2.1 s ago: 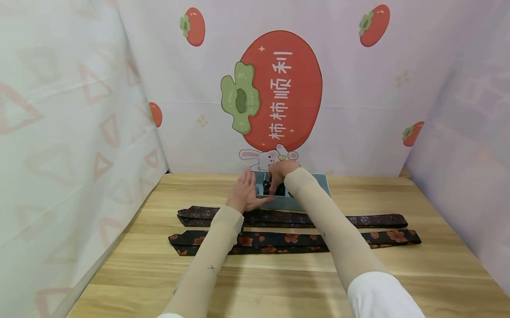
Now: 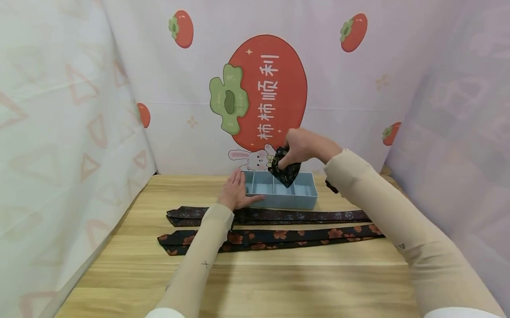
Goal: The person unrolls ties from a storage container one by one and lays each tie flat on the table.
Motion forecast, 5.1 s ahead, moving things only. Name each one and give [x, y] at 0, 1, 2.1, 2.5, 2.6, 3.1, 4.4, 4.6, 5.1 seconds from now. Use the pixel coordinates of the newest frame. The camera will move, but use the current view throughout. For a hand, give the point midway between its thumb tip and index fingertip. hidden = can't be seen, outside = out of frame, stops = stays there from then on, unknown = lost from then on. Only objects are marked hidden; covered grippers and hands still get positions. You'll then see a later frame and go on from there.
navy tie with blue and yellow pattern: [284, 168] [297, 249] [288, 271] [287, 271] [287, 270] [295, 269] [304, 270] [301, 272] [295, 272]
right hand: [284, 163] [302, 238] [305, 265] [308, 263] [308, 261] [315, 264] [307, 251] [297, 257] [297, 266]

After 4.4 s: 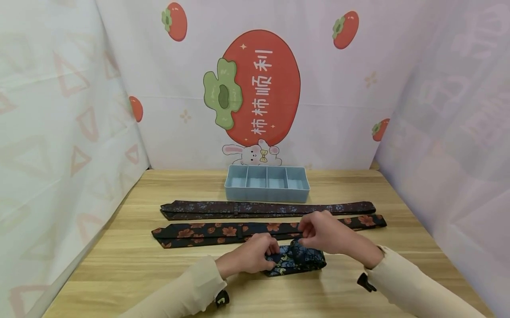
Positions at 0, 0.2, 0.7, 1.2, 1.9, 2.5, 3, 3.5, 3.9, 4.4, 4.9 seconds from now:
navy tie with blue and yellow pattern: [296, 260] [293, 261] [288, 262] [289, 261] [297, 260] [303, 258] [310, 257] [307, 257] [292, 259] [274, 263] [275, 262]
left hand: [278, 262] [278, 262] [278, 262] [278, 262] [278, 262] [278, 263] [278, 263] [274, 262] [262, 264] [249, 266] [247, 268]
right hand: [299, 241] [289, 248] [289, 256] [296, 255] [313, 252] [328, 250] [350, 250] [342, 245] [316, 249] [296, 257] [305, 256]

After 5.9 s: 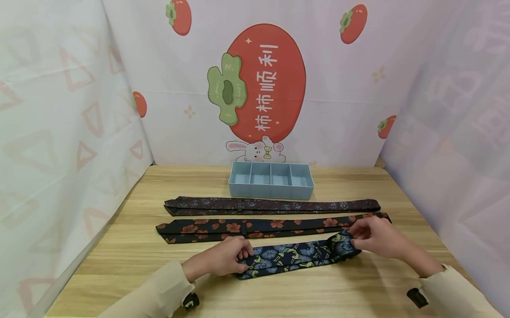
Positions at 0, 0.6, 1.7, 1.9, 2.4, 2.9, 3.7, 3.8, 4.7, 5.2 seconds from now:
navy tie with blue and yellow pattern: [298, 256] [299, 256] [295, 257] [296, 257] [295, 257] [292, 256] [281, 258] stops
left hand: [251, 265] [250, 265] [250, 264] [250, 264] [238, 264] [227, 265] [222, 265] [220, 266] [204, 266] [204, 266]
right hand: [352, 242] [347, 238] [342, 247] [346, 244] [358, 239] [363, 238] [344, 246] [345, 246] [369, 239] [351, 241]

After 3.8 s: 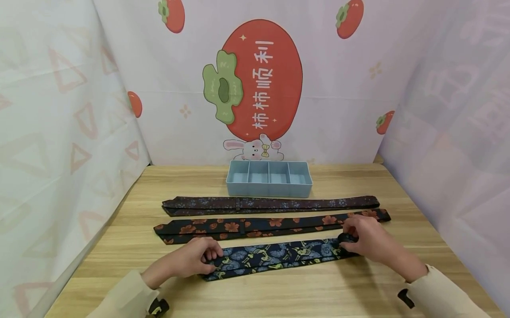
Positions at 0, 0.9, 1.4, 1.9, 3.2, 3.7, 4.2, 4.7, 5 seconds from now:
navy tie with blue and yellow pattern: [279, 256] [279, 254] [276, 255] [270, 256] [270, 254] stops
left hand: [218, 265] [203, 266] [202, 266] [196, 267] [186, 267] [181, 268] [179, 267] [173, 265] [173, 265]
right hand: [344, 243] [368, 236] [350, 238] [347, 242] [362, 236] [359, 237] [376, 230] [380, 230] [362, 233]

